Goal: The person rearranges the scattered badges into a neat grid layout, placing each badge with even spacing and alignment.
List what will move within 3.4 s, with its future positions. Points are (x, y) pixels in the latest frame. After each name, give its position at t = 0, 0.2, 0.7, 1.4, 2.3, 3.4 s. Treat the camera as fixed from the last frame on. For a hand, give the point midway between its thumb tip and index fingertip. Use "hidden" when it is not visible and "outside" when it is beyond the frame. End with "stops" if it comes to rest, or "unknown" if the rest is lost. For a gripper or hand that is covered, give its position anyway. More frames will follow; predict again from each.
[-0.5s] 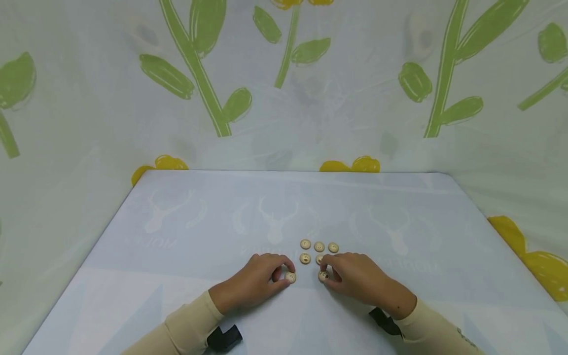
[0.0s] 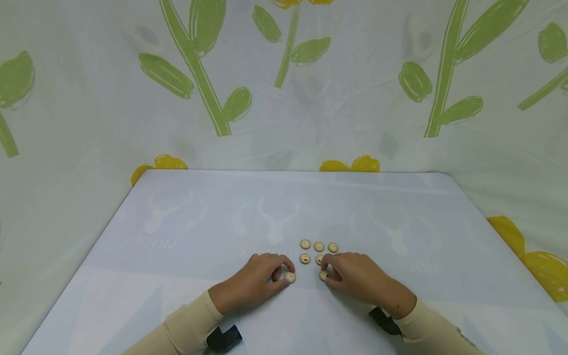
round wooden badge: (290, 277) (290, 277) (291, 278) (291, 278) (296, 273) (305, 274)
left hand: (292, 280) (292, 280) (291, 279) (292, 280) (296, 275) (305, 274)
right hand: (321, 279) (322, 278) (321, 278) (321, 278) (328, 268) (332, 265)

